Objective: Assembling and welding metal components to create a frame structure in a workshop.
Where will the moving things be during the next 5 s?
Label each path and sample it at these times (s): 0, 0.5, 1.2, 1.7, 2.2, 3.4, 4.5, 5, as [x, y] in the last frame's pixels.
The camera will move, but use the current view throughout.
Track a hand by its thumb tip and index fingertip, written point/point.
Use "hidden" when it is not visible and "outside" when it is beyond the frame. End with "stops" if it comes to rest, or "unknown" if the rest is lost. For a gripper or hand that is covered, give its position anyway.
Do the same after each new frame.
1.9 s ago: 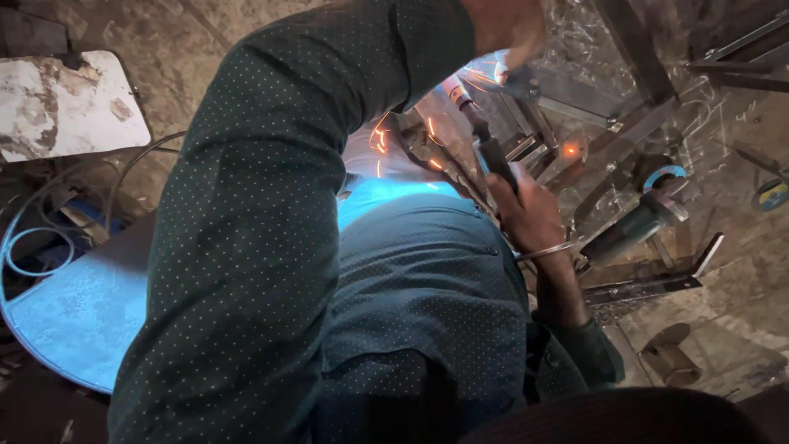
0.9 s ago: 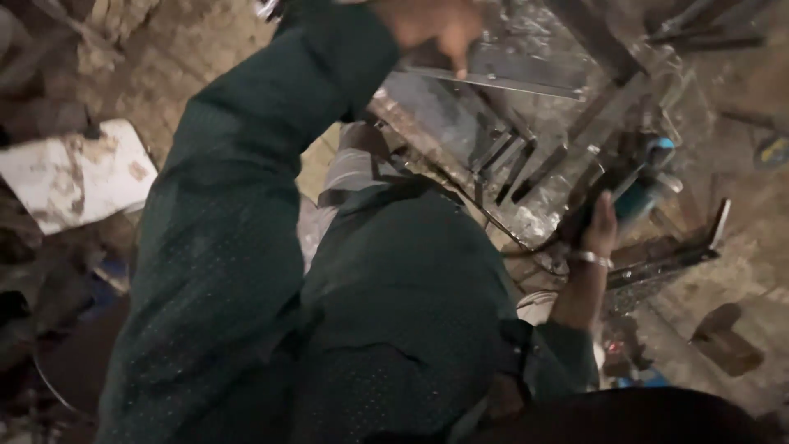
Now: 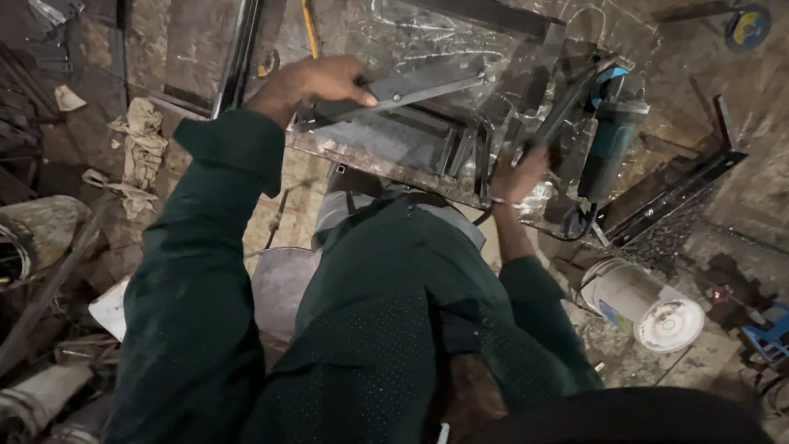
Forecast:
welded steel channel bracket: [407, 89] [412, 71] [438, 55] [470, 104] [466, 148] outside stops
narrow dark steel strip: hidden [408, 114] [469, 189] [626, 6] [667, 73] hidden hidden hidden
left hand: [372, 105]/[365, 87] [379, 106]/[362, 77] [446, 88]/[446, 98] [447, 121]/[453, 158] [396, 157]/[423, 128] [331, 87]/[359, 103] [293, 103]/[324, 116] [296, 69]/[322, 79]
right hand: [505, 144]/[530, 143] [435, 138]/[437, 140] [486, 206]/[490, 184] [646, 89]/[711, 42] [705, 70]/[698, 71] outside outside [530, 100]/[551, 94]

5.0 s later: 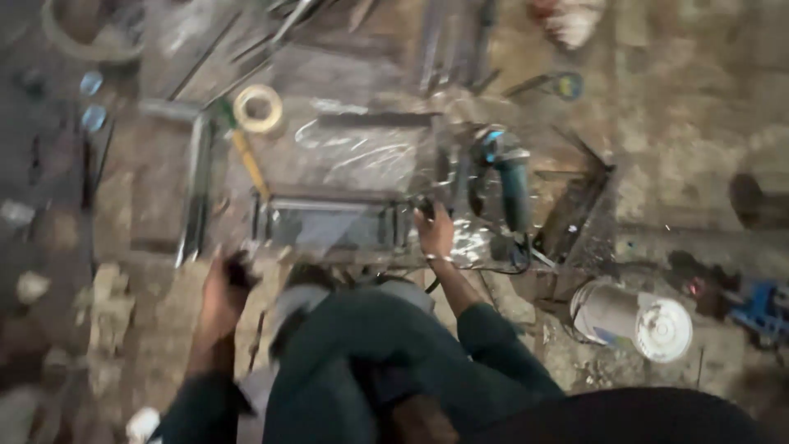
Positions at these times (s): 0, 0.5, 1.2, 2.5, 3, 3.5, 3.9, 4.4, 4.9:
thin steel bar frame piece: [194, 185] [194, 185] [186, 217] [364, 219] [346, 224] [351, 229] [344, 234] [338, 234] [320, 210]
left hand: [219, 251]/[245, 249] [194, 217]/[202, 222] [160, 186]/[160, 177] [366, 198]/[370, 194] [357, 217]/[359, 209] [369, 224]/[362, 220] [367, 223]/[364, 212] [365, 224]/[362, 214] [345, 222]/[347, 227]
right hand: [416, 210]/[431, 200] [404, 241]/[411, 229] [390, 262]/[396, 252] [374, 258]/[376, 246] [363, 260]/[365, 249] [366, 271]/[364, 259] [366, 270]/[364, 257] [362, 270]/[361, 259] [386, 267]/[389, 256]

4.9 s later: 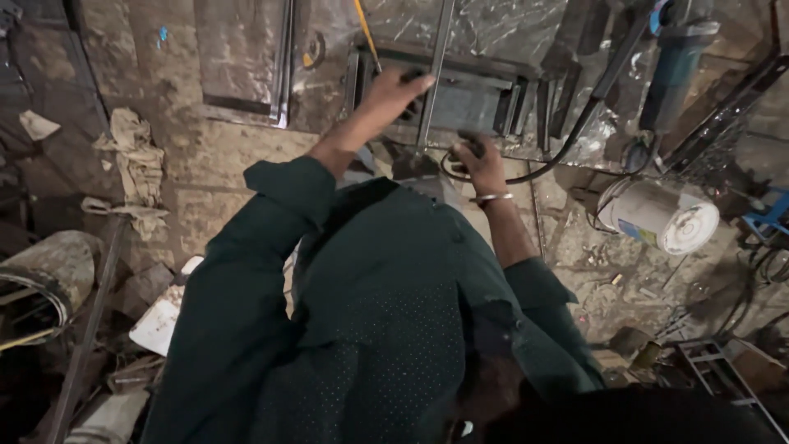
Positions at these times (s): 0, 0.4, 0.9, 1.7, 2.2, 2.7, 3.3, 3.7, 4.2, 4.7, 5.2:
thin steel bar frame piece: [438, 59] [440, 70] [350, 31] stops
slotted flat steel bar: hidden hidden hidden outside outside outside [437, 43] [533, 34] [536, 36] [523, 30] [525, 36]
left hand: [429, 79]/[424, 86] [426, 83]/[415, 92] [324, 82]/[324, 86] outside outside outside [391, 157]/[369, 143] [437, 166]/[414, 147] [439, 165]/[418, 153] [435, 159]/[414, 149] [433, 160]/[414, 156]
right hand: [458, 147]/[460, 133] [457, 149]/[457, 139] [452, 148]/[448, 142] [460, 237]/[461, 234] [467, 238]/[475, 228] [569, 143]/[580, 139] [595, 30]/[631, 22] [508, 77]/[501, 70] [526, 84]/[516, 86] [515, 87]/[509, 76] [502, 111]/[489, 99]

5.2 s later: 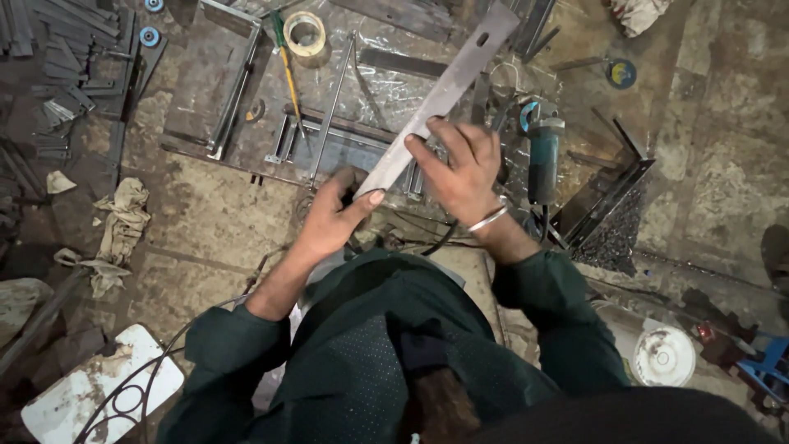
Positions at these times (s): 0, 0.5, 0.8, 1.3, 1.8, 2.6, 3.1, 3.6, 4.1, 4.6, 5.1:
slotted flat steel bar: [434, 105] [422, 106] [415, 117] [413, 123] [428, 120] [444, 119] [395, 136] [411, 124] [571, 217] [520, 169] [375, 189]
teal angle grinder with blue disc: [542, 158] [542, 158] [542, 158] [542, 158] [542, 158] [542, 158] [544, 155] [570, 173] [557, 202] [499, 169] [481, 160]
left hand: [380, 194]/[368, 195] [380, 168]/[384, 160] [396, 173]/[398, 170] [392, 171]/[395, 174] [402, 179]/[395, 173] [401, 189]/[393, 186] [371, 192]/[357, 184] [387, 195]/[374, 188] [499, 266]/[494, 218] [477, 244]/[457, 207] [362, 229]/[358, 228]
right hand: [425, 154]/[409, 139] [419, 125]/[417, 129] [419, 132]/[417, 141] [420, 143]/[424, 130] [439, 120]/[439, 124] [463, 117]/[459, 122] [518, 170]/[569, 154] [568, 163]/[564, 173] [589, 204]/[570, 198] [515, 170]/[505, 162] [473, 169]/[475, 153]

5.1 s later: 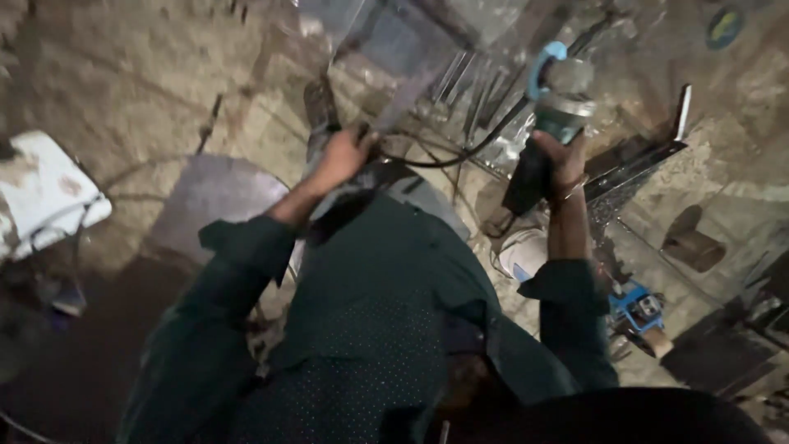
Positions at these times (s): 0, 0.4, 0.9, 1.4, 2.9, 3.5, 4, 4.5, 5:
slotted flat steel bar: [409, 92] [380, 25] [345, 18] [343, 14] outside outside [375, 5] [371, 25] [375, 24]
teal angle grinder with blue disc: [551, 130] [484, 6] outside outside outside outside outside outside outside
left hand: [375, 135]/[367, 128] [353, 67]/[347, 82] [332, 54]/[329, 72] [334, 45]/[332, 64] [365, 22]/[363, 35] [357, 48]/[352, 42] [359, 27]/[358, 36] [356, 36]/[356, 42] [361, 38]/[361, 48]
right hand: [537, 135]/[546, 115] [468, 34]/outside [415, 19]/outside [408, 15]/outside outside outside [444, 23]/outside [434, 39]/outside [434, 35]/outside

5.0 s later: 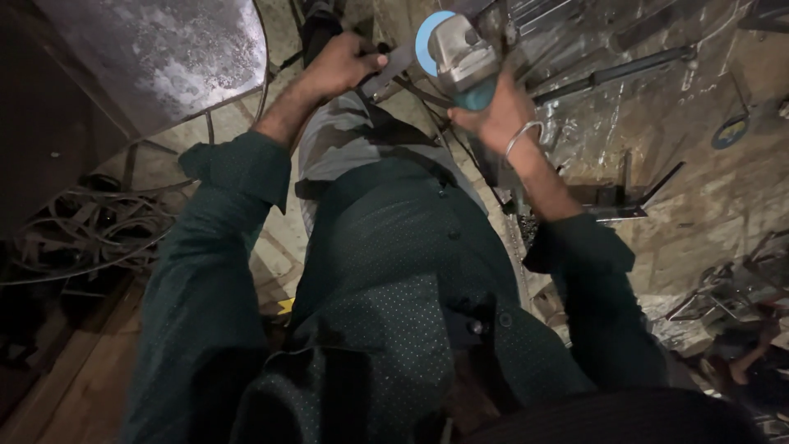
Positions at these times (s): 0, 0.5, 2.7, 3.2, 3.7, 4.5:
slotted flat steel bar: [404, 57] [428, 59] [417, 81] [414, 91] [411, 103] [412, 92]
teal angle grinder with blue disc: [472, 84] [548, 84] [425, 172] [415, 192] [418, 175] [460, 238]
left hand: [384, 59]/[376, 64] [409, 64]/[406, 53] [425, 53]/[417, 53] unknown
right hand: [451, 115]/[510, 54] [518, 98]/[558, 69] [402, 192]/[450, 175] [393, 208]/[438, 197] [397, 187]/[439, 178] [445, 240]/[456, 232]

